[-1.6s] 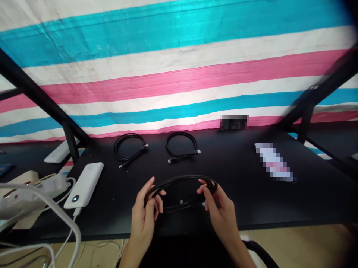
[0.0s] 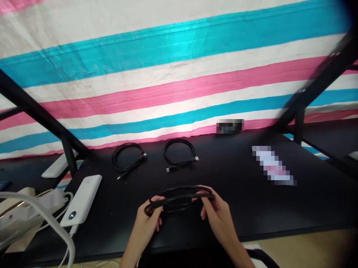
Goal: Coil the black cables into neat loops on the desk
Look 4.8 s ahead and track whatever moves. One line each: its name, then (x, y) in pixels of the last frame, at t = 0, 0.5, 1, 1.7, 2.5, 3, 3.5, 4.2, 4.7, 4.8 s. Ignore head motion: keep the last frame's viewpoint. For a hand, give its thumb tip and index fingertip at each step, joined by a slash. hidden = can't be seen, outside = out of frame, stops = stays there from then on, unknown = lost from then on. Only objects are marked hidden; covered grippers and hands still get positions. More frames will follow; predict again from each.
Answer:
black cable with metal plugs: (179, 199) (187, 182) (182, 185) (176, 181) (183, 182) (183, 182) (183, 183) (175, 197) (179, 212) (182, 207)
left hand: (165, 201)/(165, 203) (179, 201)/(182, 206) (162, 193)/(158, 194) (154, 185)/(159, 195) (153, 207)/(150, 193) (166, 214)/(153, 232) (162, 209)/(154, 231) (157, 202)/(139, 186) (153, 206)/(149, 213) (152, 213)/(147, 209)
right hand: (201, 193)/(196, 188) (203, 191)/(197, 192) (195, 192)/(193, 189) (189, 188)/(189, 185) (192, 187)/(193, 183) (193, 189)/(194, 185) (194, 189)/(193, 185) (196, 203)/(188, 204) (199, 206)/(189, 201) (200, 203)/(191, 192)

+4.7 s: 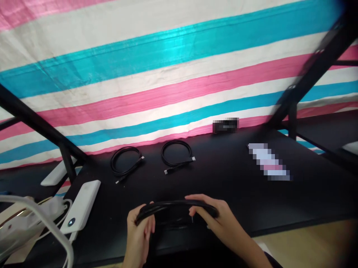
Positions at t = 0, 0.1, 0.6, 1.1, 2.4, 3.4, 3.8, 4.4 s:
black cable with metal plugs: (176, 212) (179, 207) (186, 212) (183, 221) (184, 190) (185, 217) (184, 215) (169, 189)
left hand: (150, 207)/(146, 215) (149, 215)/(144, 211) (160, 215)/(157, 215) (165, 213)/(171, 227) (161, 195)/(169, 202) (155, 212)/(160, 217) (154, 203)/(159, 209) (152, 188)/(146, 211)
right hand: (195, 205)/(185, 200) (196, 202)/(187, 192) (208, 199)/(193, 188) (208, 207)/(200, 209) (223, 191)/(202, 191) (205, 192)/(197, 185) (197, 194)/(191, 184) (189, 196)/(187, 185)

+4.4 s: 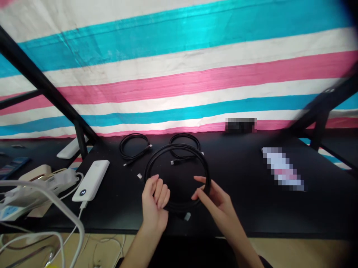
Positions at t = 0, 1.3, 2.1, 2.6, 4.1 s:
black cable with metal plugs: (177, 178) (189, 145) stops
black cable with metal plugs: (135, 147) (135, 147) (135, 147) (135, 147) (140, 154)
left hand: (161, 174)/(154, 194) (187, 151)/(193, 159) (179, 151)/(180, 155) (179, 158)/(182, 154) (148, 162)/(148, 159)
right hand: (197, 187)/(195, 177) (199, 145)/(200, 150) (199, 145)/(204, 139) (196, 159)/(200, 152) (209, 142)/(206, 147)

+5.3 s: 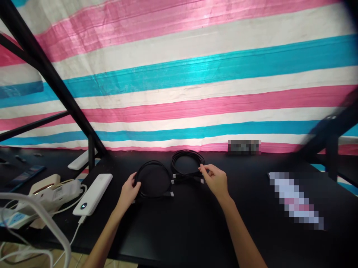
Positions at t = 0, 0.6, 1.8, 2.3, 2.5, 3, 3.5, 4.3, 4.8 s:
black cable with metal plugs: (153, 180) (143, 198) (172, 207) (182, 217) (176, 215) (169, 208) (171, 200) (169, 205) (185, 215)
left hand: (138, 181)/(137, 173) (116, 195)/(111, 215) (92, 202)/(90, 208) (101, 203)/(103, 215) (103, 205)/(106, 213) (144, 207)/(150, 210) (129, 195)/(130, 202) (129, 193)/(131, 205) (148, 205)/(147, 208)
right hand: (201, 166)/(200, 170) (173, 194)/(160, 187) (287, 214)/(269, 219) unknown

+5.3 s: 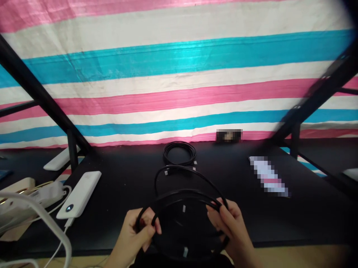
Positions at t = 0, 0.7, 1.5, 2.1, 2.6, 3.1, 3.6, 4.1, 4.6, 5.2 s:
black cable with metal plugs: (185, 210) (175, 194) (173, 190) (172, 197) (185, 175) (183, 192) (176, 186) (208, 190) (202, 202) (194, 197)
left hand: (158, 220)/(157, 231) (143, 189)/(141, 203) (132, 190)/(129, 202) (147, 190)/(140, 207) (82, 172)/(88, 175) (94, 172)/(103, 187) (107, 167)/(113, 190) (143, 194)/(150, 193) (178, 210)/(158, 163) (168, 189)/(175, 211)
right hand: (218, 203)/(207, 209) (208, 199)/(199, 199) (204, 192)/(194, 190) (193, 193)/(185, 194) (321, 177)/(314, 175) (278, 182)/(254, 172) (220, 181)/(205, 169) (256, 192)/(246, 182) (222, 222)/(214, 202) (222, 176)/(215, 176)

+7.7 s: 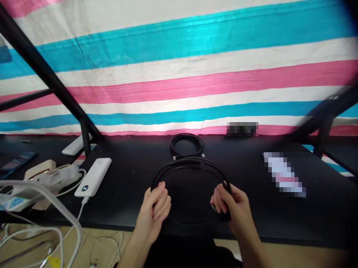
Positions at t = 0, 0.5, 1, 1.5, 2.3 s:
black cable with metal plugs: (191, 191) (191, 193) (173, 180) (186, 195) (191, 207)
left hand: (164, 183)/(154, 202) (155, 189)/(149, 210) (146, 210)/(145, 232) unknown
right hand: (215, 185)/(220, 203) (218, 188)/(214, 191) (206, 195)/(195, 181) (207, 185)/(200, 178) (205, 211)/(204, 210)

